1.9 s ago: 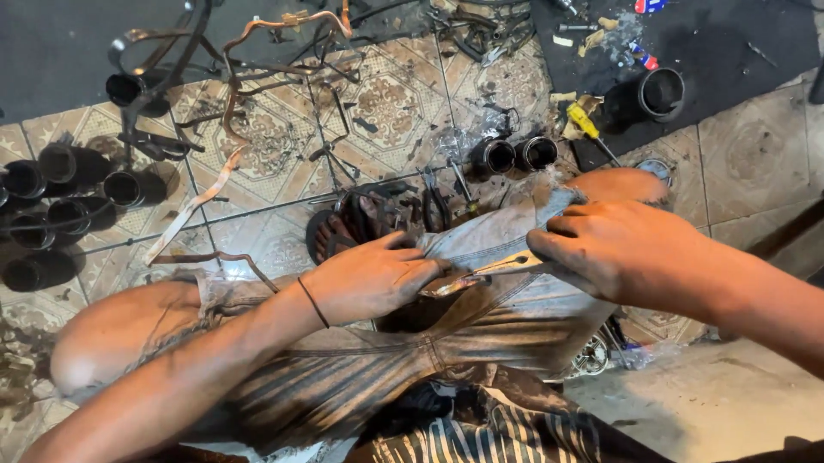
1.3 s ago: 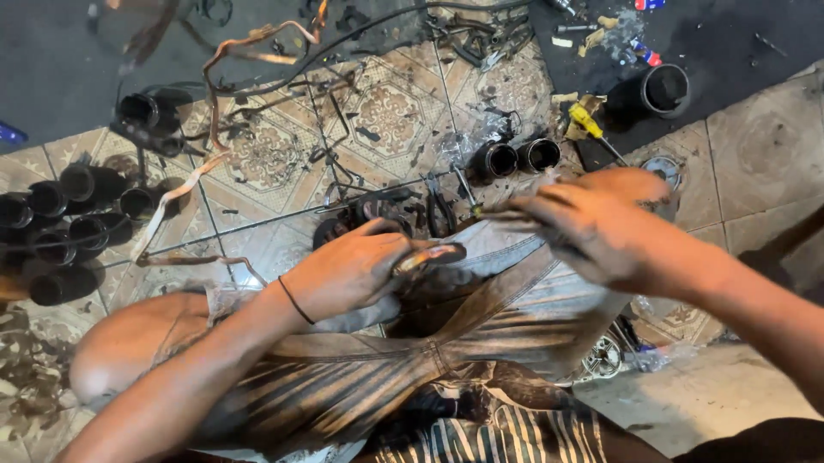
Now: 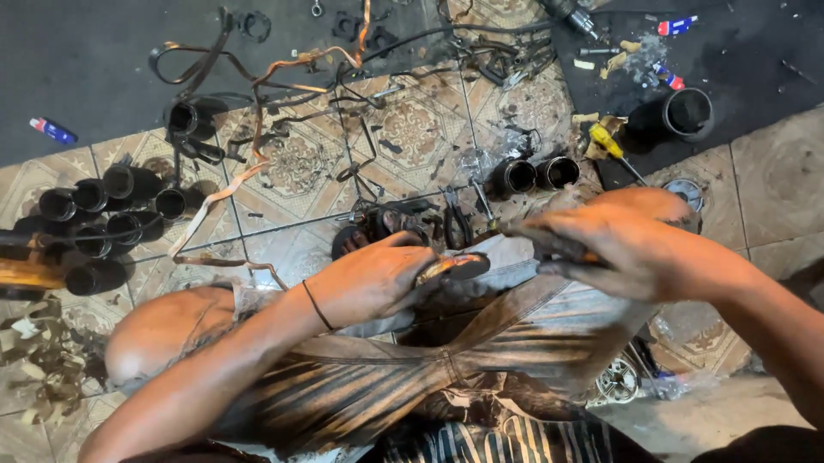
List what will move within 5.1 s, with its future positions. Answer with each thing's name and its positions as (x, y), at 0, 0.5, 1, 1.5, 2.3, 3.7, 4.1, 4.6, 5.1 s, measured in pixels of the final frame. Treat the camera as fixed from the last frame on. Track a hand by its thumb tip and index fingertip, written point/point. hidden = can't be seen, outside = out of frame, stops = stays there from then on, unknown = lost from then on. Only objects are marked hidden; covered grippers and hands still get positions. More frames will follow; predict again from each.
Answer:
orange-handled needle-nose pliers: (543, 240) (542, 299) (534, 299) (540, 297) (532, 298) (458, 127) (453, 124) (464, 102) (450, 86)
dark rectangular copper field coil: (451, 270) (459, 281) (456, 284) (452, 275) (450, 282) (396, 195) (397, 190) (410, 162) (408, 136)
left hand: (433, 288)/(436, 275) (438, 290)/(458, 264) (429, 290)/(454, 264) (438, 283)/(446, 268) (430, 274)/(430, 271) (404, 233)/(390, 220) (409, 229)/(386, 170) (416, 200)/(400, 147) (428, 161)/(379, 107)
right hand: (561, 271)/(526, 228) (562, 329)/(561, 334) (544, 338)/(556, 327) (527, 312)/(563, 316) (519, 311)/(551, 323) (529, 117)/(434, 63) (511, 115)/(480, 87) (508, 108)/(502, 88) (492, 91)/(486, 86)

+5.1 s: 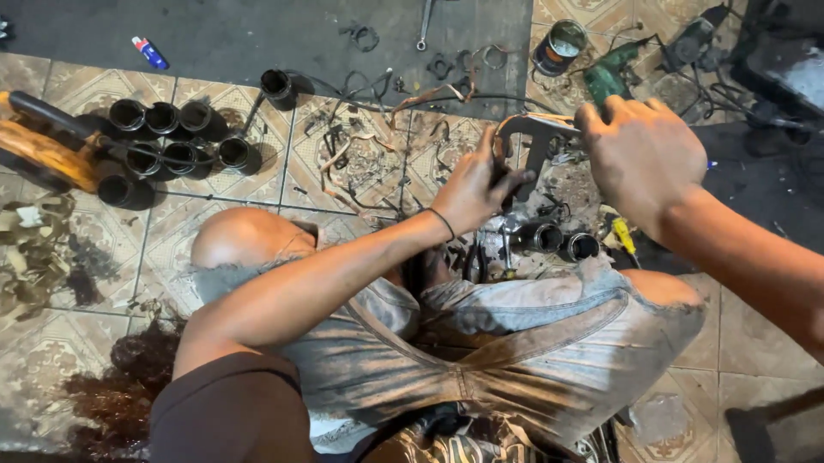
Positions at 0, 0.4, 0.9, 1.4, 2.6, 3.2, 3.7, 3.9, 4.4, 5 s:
orange-handled needle-nose pliers: (574, 126) (600, 147) (620, 137) (570, 178) (597, 205) (549, 239) (603, 213) (594, 217) (591, 216) (544, 224)
dark rectangular copper field coil: (518, 154) (540, 164) (490, 108) (508, 147) (467, 130) (465, 139) (504, 213) (512, 224) (514, 221) (489, 137)
left hand: (529, 178)/(500, 125) (530, 184)/(522, 143) (511, 115)/(495, 107) (525, 169)/(513, 143) (487, 148)/(471, 126) (493, 161)/(459, 128) (499, 250)/(506, 182) (499, 261)/(508, 190) (499, 256)/(506, 180) (504, 171)/(496, 114)
right hand: (610, 139)/(601, 136) (632, 169)/(619, 152) (614, 162)/(611, 144) (572, 198)/(558, 192) (583, 201)/(595, 240) (564, 267)/(556, 246) (606, 231)/(591, 219) (606, 232)/(595, 214) (604, 227)/(605, 221) (563, 220)/(562, 214)

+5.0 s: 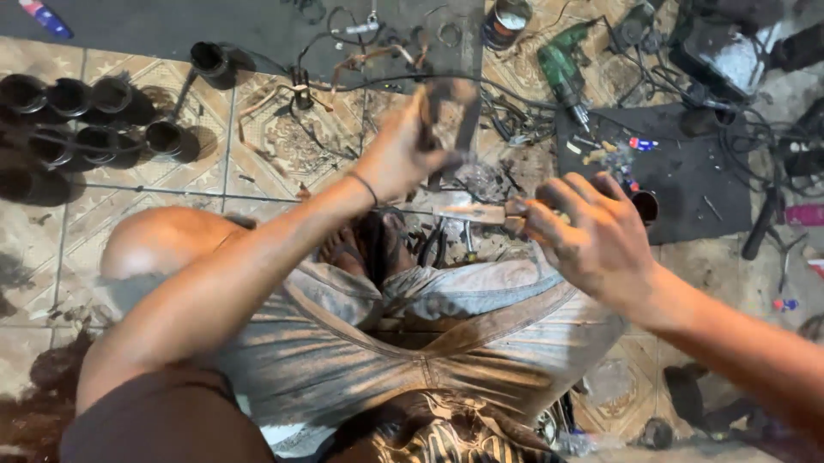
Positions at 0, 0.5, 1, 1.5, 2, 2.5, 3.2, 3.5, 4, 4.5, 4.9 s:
orange-handled needle-nose pliers: (507, 215) (536, 197) (513, 218) (478, 219) (572, 188) (554, 174) (544, 142) (588, 112) (542, 127) (538, 124) (512, 140)
dark rectangular copper field coil: (448, 123) (466, 146) (483, 177) (483, 181) (478, 187) (478, 189) (468, 166) (445, 131) (462, 144) (461, 146) (446, 114)
left hand: (466, 159)/(455, 99) (479, 194)/(452, 112) (475, 214)/(461, 148) (476, 220)/(462, 148) (475, 233)/(483, 172) (471, 234)/(485, 168) (466, 210)/(481, 130) (463, 174)/(451, 93) (471, 186)/(448, 92) (457, 188)/(443, 97) (461, 170)/(448, 81)
right hand: (526, 211)/(525, 205) (539, 201)/(545, 232) (537, 221)/(505, 238) (486, 224)/(493, 267) (566, 208)/(583, 199) (556, 198)/(568, 183) (546, 151)/(565, 141) (606, 144)/(600, 121) (548, 157)/(563, 134) (542, 151)/(556, 112) (527, 144)/(523, 146)

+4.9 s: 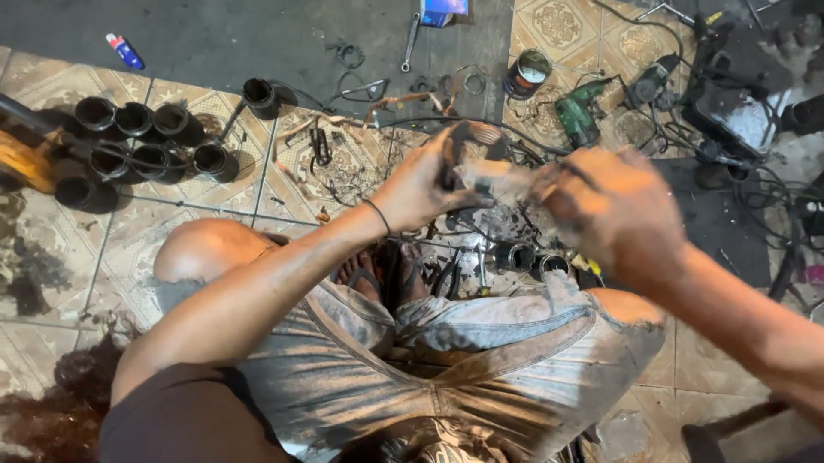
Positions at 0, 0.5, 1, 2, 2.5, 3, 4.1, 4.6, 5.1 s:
orange-handled needle-nose pliers: (530, 181) (571, 176) (564, 178) (597, 181) (559, 205) (569, 188) (543, 186) (527, 192) (495, 270)
dark rectangular copper field coil: (471, 157) (488, 193) (490, 213) (480, 181) (474, 157) (509, 196) (507, 208) (490, 205) (480, 195)
left hand: (483, 207)/(475, 129) (482, 236)/(479, 142) (480, 258)/(505, 179) (482, 221)/(487, 147) (473, 181)/(470, 161) (475, 186)/(495, 178) (496, 213)/(519, 192) (485, 214)/(493, 187) (473, 185)/(462, 186)
right hand: (544, 186)/(540, 187) (573, 200)/(584, 197) (577, 197)/(579, 174) (609, 192)/(616, 194) (538, 218)/(541, 240) (522, 197)/(542, 195) (510, 207)/(528, 196) (495, 207)/(510, 197) (497, 266)/(489, 292)

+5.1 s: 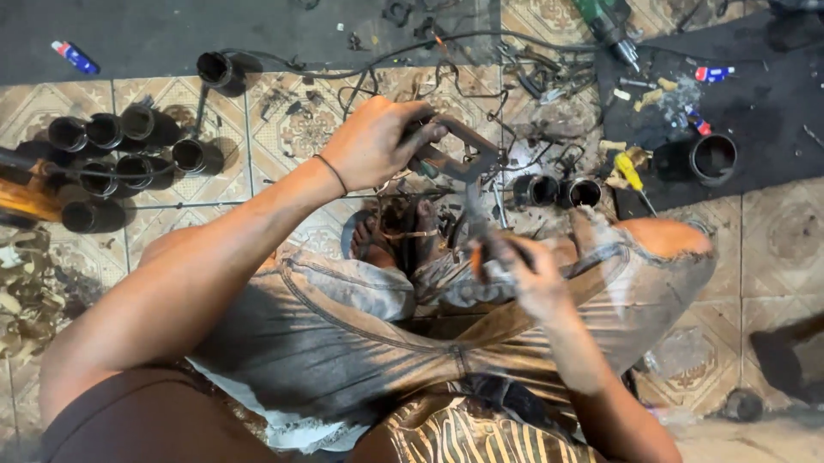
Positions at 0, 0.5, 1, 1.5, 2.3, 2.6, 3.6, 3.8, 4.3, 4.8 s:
orange-handled needle-nose pliers: (483, 238) (475, 237) (475, 232) (508, 250) (475, 237) (477, 238) (491, 245) (485, 239) (484, 236) (657, 247)
dark rectangular copper field coil: (453, 147) (464, 156) (463, 155) (453, 159) (458, 166) (460, 166) (455, 158) (459, 161) (459, 159) (448, 176)
left hand: (440, 137)/(430, 140) (450, 140)/(439, 144) (442, 137)/(433, 150) (438, 148)/(426, 148) (441, 152)/(430, 159) (442, 150)/(431, 156) (434, 146)/(427, 142) (439, 153)/(431, 154) (437, 153)/(428, 159) (428, 169)/(419, 164)
right hand: (483, 234)/(480, 263) (484, 236)/(480, 271) (486, 234)/(478, 268) (515, 258)/(501, 263) (471, 247)/(470, 270) (475, 247)/(472, 277) (495, 252)/(489, 267) (479, 249)/(475, 264) (484, 244)/(482, 271) (704, 270)/(673, 265)

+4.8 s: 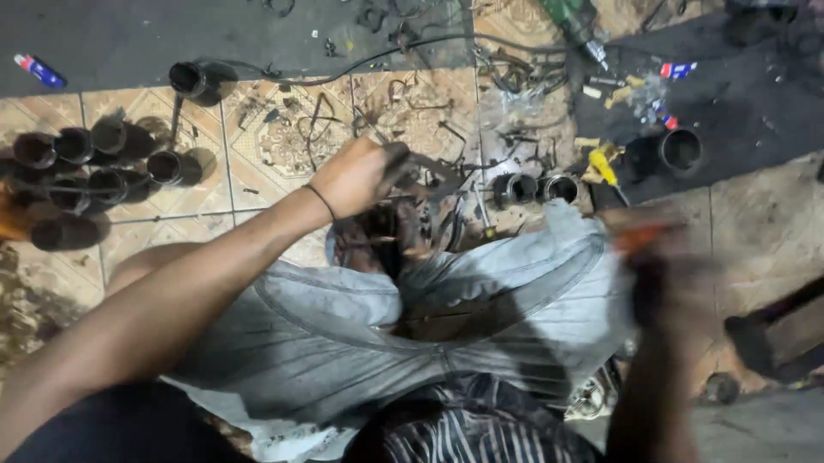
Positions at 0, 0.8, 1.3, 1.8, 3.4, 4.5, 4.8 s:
orange-handled needle-nose pliers: (633, 238) (465, 232) (462, 235) (683, 203) (650, 227) (488, 232) (492, 237)
dark rectangular copper field coil: (427, 177) (436, 160) (435, 161) (422, 189) (424, 189) (439, 170) (443, 174)
left hand: (408, 172)/(398, 167) (418, 152)/(403, 159) (419, 155)/(406, 160) (413, 180)/(401, 179) (414, 180)/(410, 176) (422, 163)/(410, 167) (423, 168)/(411, 169)
right hand: (678, 258)/(650, 255) (474, 237)/(468, 255) (484, 241)/(483, 263) (655, 269)/(679, 240) (691, 241)/(666, 231) (482, 247)/(490, 272) (490, 245)/(490, 263)

